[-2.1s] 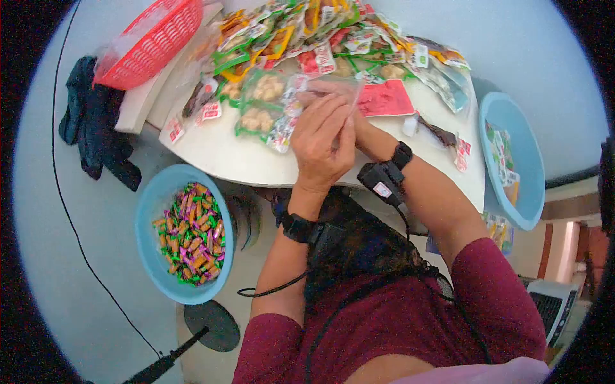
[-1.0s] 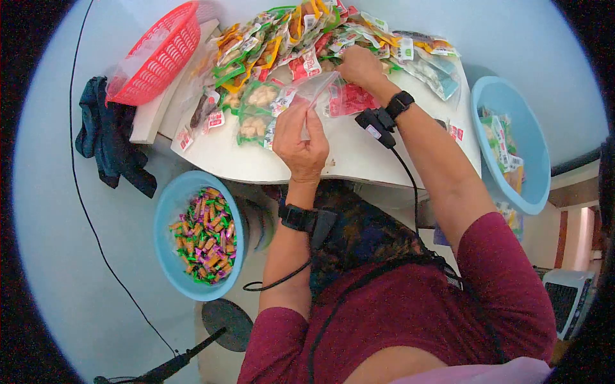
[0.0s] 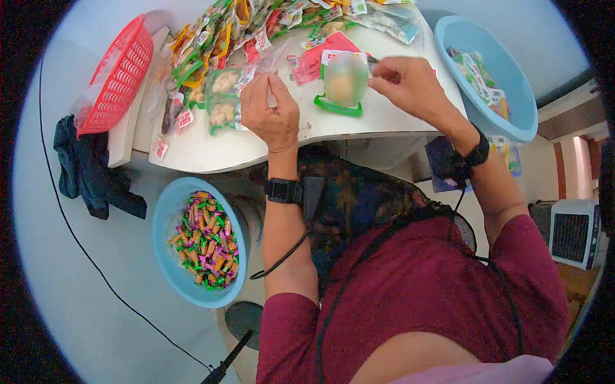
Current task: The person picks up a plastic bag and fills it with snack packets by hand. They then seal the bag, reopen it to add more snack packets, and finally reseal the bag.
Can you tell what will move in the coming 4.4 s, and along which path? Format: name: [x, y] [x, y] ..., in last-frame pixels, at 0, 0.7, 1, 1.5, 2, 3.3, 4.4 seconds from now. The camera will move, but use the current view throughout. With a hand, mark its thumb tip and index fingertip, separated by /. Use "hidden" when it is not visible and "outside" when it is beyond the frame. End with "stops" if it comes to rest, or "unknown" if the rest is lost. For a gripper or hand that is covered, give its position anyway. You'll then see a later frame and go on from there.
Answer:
clear zip bag with green snack packets: [245, 94] [242, 97] [242, 93] [251, 95] [264, 99] [268, 96] [264, 99]
green-edged snack packet: [343, 84] [336, 84] [344, 61] [305, 84] [263, 100] [239, 116] [239, 116]
left hand: [272, 78]/[270, 76] [289, 92]/[277, 84] [288, 89]/[283, 88] [306, 92]/[301, 85] [319, 99]/[312, 88] [310, 111]/[305, 96] [317, 106]/[305, 90]
right hand: [369, 82]/[380, 79] [342, 70]/[341, 61] [360, 41]/[354, 39] [336, 77]/[321, 68] [302, 104]/[293, 101] [340, 55]/[343, 66] [346, 24]/[350, 26]

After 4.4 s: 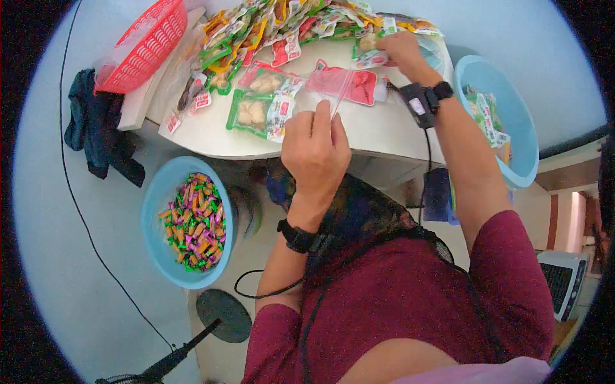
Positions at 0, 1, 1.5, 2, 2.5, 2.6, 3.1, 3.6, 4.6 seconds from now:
green-edged snack packet: [369, 49] [364, 117] [310, 94] [290, 87] [288, 88] [283, 87] [273, 81] [272, 79] [285, 78]
left hand: [333, 119]/[326, 102] [327, 113]/[323, 102] [324, 111]/[320, 100] [322, 111]/[319, 99] [329, 113]/[325, 102] [329, 112]/[325, 102] [327, 115]/[326, 103] [331, 120]/[330, 107] [343, 166]/[353, 144]
right hand: [375, 45]/[378, 47] [383, 96]/[369, 95] [338, 73]/[327, 76] [326, 90]/[317, 81] [314, 110]/[308, 105] [310, 94]/[303, 90] [291, 91]/[300, 79] [294, 76]/[299, 85] [378, 91]/[362, 87]

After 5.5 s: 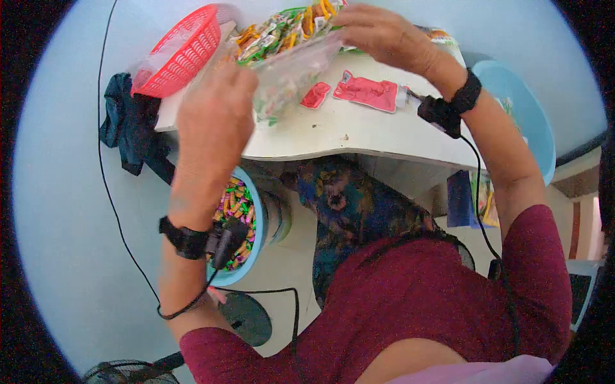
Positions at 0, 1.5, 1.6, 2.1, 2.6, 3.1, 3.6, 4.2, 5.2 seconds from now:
clear zip bag with green snack packets: [288, 82] [323, 95] [325, 91] [327, 92] [326, 93] [338, 91] [348, 88] [359, 84] [372, 99]
left hand: [243, 91]/[244, 84] [263, 92]/[254, 91] [263, 92]/[256, 89] [254, 94]/[249, 88] [252, 86]/[253, 80] [330, 62]/[318, 44] [330, 56]/[324, 55] [327, 67]/[325, 64] [331, 74]/[327, 68]
right hand: [351, 40]/[347, 35] [377, 49]/[366, 27] [380, 52]/[373, 33] [381, 46]/[379, 48] [385, 39]/[378, 43] [380, 44]/[374, 46] [368, 66]/[354, 48] [371, 57]/[362, 63] [372, 68]/[366, 67]

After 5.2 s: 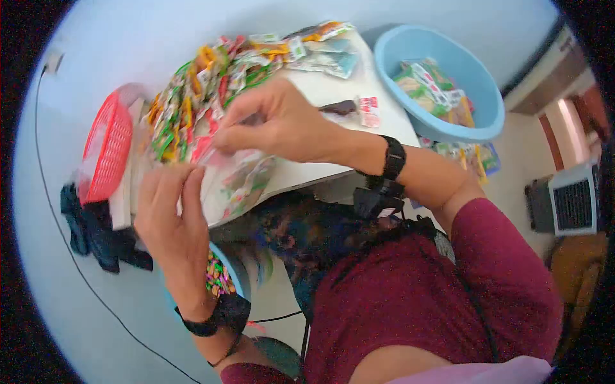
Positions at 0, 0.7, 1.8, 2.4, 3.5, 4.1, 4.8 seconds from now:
clear zip bag with green snack packets: [237, 175] [245, 181] [436, 53] [430, 92] [416, 77] [424, 88] [424, 88]
left hand: [191, 172]/[184, 169] [223, 164]/[227, 163] [221, 158]/[242, 165] [226, 161]/[243, 169] [224, 162]/[240, 168] [218, 162]/[239, 170] [208, 169]/[233, 177]
right hand: [222, 146]/[221, 143] [280, 180]/[248, 137] [451, 39]/[445, 42] [455, 110]/[457, 107] [435, 104]/[438, 101] [179, 120]/[186, 124] [182, 151]/[187, 161]

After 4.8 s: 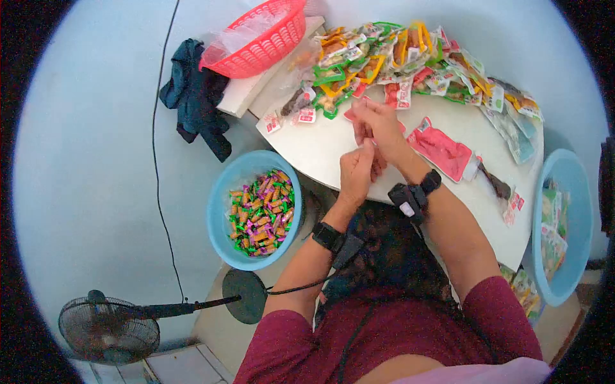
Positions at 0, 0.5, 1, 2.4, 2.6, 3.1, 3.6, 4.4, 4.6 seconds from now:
empty clear zip bag: hidden [245, 28] [246, 31] [338, 135] [340, 131] [339, 134] [332, 143] [316, 153] [298, 154]
left hand: [369, 140]/[383, 165] [258, 48]/[256, 58] [236, 51]/[224, 50] [284, 160]/[288, 160] [304, 169]/[308, 169] [288, 165]/[293, 167] [313, 174]/[317, 181] [295, 184]/[299, 184] [267, 184]/[270, 184]
right hand: [357, 104]/[351, 115] [340, 117]/[343, 129] [337, 126]/[341, 134] [369, 95]/[356, 94] [372, 91]/[357, 90] [371, 97]/[355, 95] [364, 106]/[341, 104] [358, 136]/[343, 141] [356, 146]/[345, 140]

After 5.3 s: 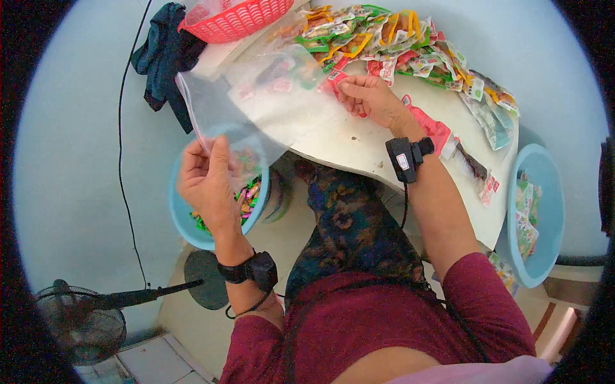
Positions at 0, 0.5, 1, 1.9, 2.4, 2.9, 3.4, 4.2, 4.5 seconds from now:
empty clear zip bag: [255, 108] [306, 98] [315, 101] [299, 107] [295, 109] [304, 116] [306, 108] [299, 108] [299, 108]
red snack packet: [430, 128] [430, 128] [430, 128] [430, 128] [430, 128] [430, 128] [430, 128] [413, 131] [404, 149]
left hand: [220, 138]/[216, 140] [317, 127]/[317, 121] [350, 125]/[341, 120] [343, 117]/[331, 104] [329, 111]/[326, 103] [354, 118]/[350, 118] [348, 112]/[345, 111] [348, 116]/[344, 116] [348, 117]/[344, 118]
right hand: [344, 84]/[337, 90] [357, 77]/[338, 99] [347, 91]/[346, 100] [344, 83]/[348, 77] [344, 93]/[348, 88] [351, 89]/[350, 83] [413, 60]/[406, 56] [430, 159]/[421, 120] [412, 190]/[410, 140]

